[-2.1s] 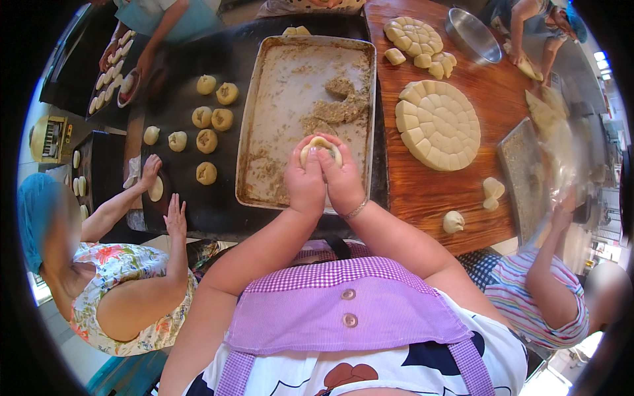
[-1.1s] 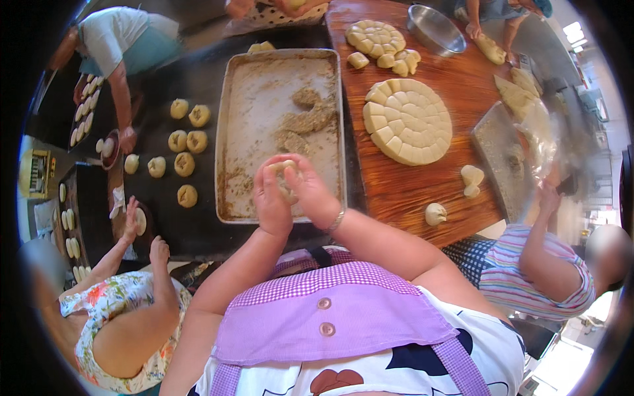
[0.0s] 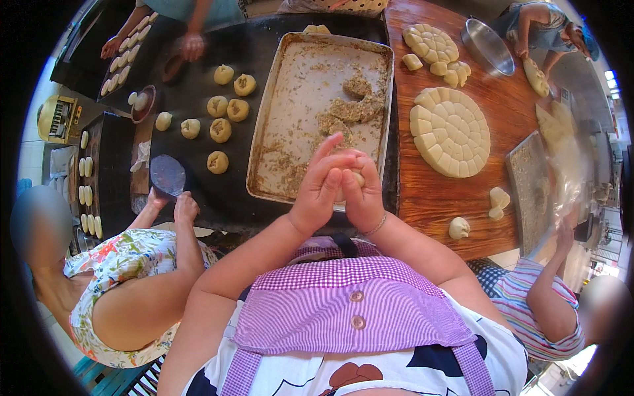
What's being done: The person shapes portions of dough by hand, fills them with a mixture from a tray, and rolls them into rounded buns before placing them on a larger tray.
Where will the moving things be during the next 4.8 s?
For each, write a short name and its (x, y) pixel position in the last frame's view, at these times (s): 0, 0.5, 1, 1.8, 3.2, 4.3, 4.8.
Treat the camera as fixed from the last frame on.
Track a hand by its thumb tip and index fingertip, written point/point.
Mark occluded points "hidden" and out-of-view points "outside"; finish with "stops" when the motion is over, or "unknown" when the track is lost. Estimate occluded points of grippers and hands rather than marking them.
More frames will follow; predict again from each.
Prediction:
filled dough bun: (351, 178) (349, 194) (340, 197) (231, 151) (185, 151) stops
filled dough bun: (459, 229) (459, 229) (459, 229) (459, 229) (406, 200) (199, 164) (199, 164)
pale dough portion: hidden hidden hidden hidden hidden (446, 168) (424, 189)
left hand: (345, 182)/(347, 150) (351, 175)/(356, 164) (345, 193)/(346, 182) (208, 143)/(223, 139) (366, 212)/(375, 179) (251, 145)/(241, 134) (333, 169)/(339, 155)
right hand: (344, 176)/(339, 164) (354, 157)/(338, 145) (368, 146)/(329, 151) (327, 148)/(316, 151) (395, 205)/(412, 189) (445, 170)/(454, 168) (413, 192)/(440, 178)

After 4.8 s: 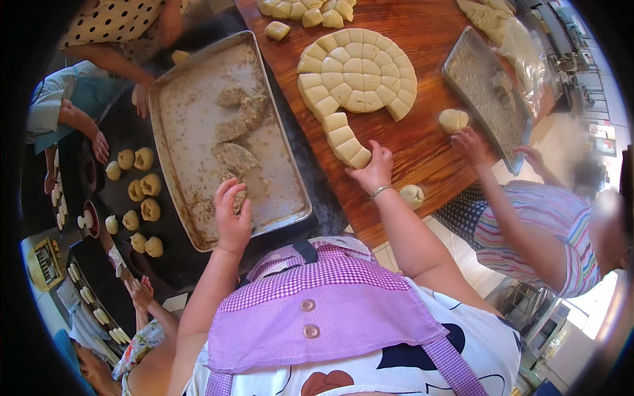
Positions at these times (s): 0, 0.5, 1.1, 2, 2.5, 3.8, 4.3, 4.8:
pale dough portion: (361, 158) (370, 178) (366, 198) (366, 190) (368, 195) (220, 215) (228, 206) (235, 197)
lump of brown filling: hidden hidden hidden hidden hidden (263, 153) (231, 206) (234, 203)
left hand: (246, 201)/(243, 186) (269, 208)/(271, 195) (280, 218)/(281, 203) (274, 230)/(275, 219) (272, 226)/(274, 216) (196, 209)/(216, 196) (214, 194)/(235, 179) (217, 194)/(231, 182)
right hand: (350, 167)/(373, 138) (360, 189)/(367, 172) (356, 206)/(370, 179) (347, 186)/(366, 161) (373, 201)/(393, 191) (255, 170)/(266, 137) (226, 215)/(205, 158) (235, 181)/(226, 181)

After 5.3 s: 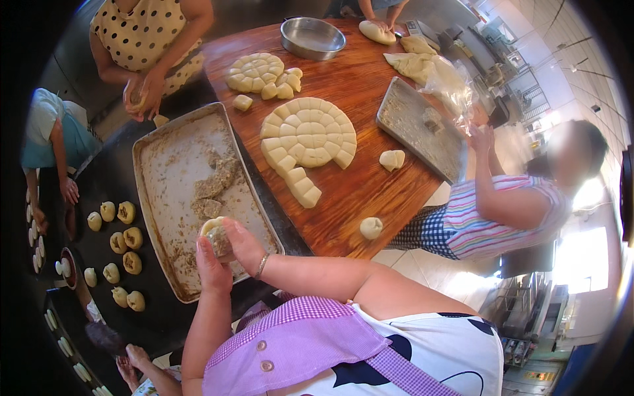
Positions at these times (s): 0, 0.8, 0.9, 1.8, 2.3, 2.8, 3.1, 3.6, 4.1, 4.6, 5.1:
pale dough portion: (217, 238) (211, 235) (213, 235) (214, 225) (192, 244) (208, 247) (218, 257) (215, 259) (216, 268) (242, 283) (230, 286)
lump of brown filling: (219, 242) (212, 235) (216, 240) hidden hidden hidden (218, 255) (213, 253) hidden hidden hidden
left hand: (202, 236)/(213, 227) (191, 236)/(201, 221) (200, 236)/(204, 222) (197, 219)/(196, 208) (184, 242)/(189, 235) (205, 249)/(213, 243) (205, 258)/(215, 249) (197, 251)/(206, 240) (199, 263)/(205, 249) (235, 282)/(234, 268) (227, 289)/(223, 276)
right hand: (221, 225)/(216, 224) (216, 213)/(207, 213) (214, 220)/(207, 217) (214, 208)/(206, 210) (192, 240)/(190, 232) (209, 249)/(206, 236) (219, 263)/(216, 246) (218, 234)/(209, 234) (211, 231)/(197, 247) (231, 238)/(209, 262) (225, 243)/(205, 266)

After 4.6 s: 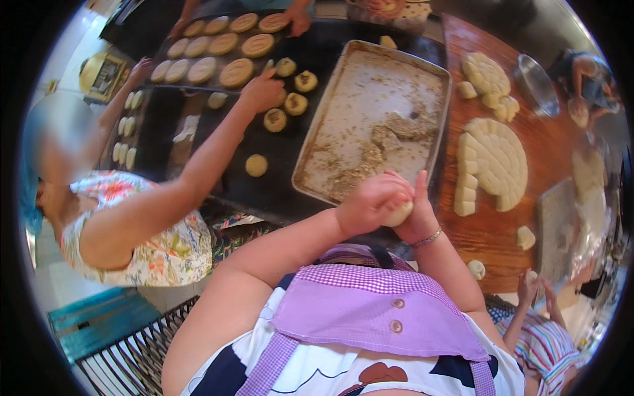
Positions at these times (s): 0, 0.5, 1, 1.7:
pale dough portion: (397, 210) (382, 204) (381, 190) (238, 95)
left hand: (403, 202)/(408, 192) (389, 201)/(393, 189) (378, 175)/(383, 168) (235, 88)/(232, 89)
right hand: (423, 171)/(380, 172) (408, 171)/(369, 173) (399, 164)/(376, 155) (428, 196)/(426, 194)

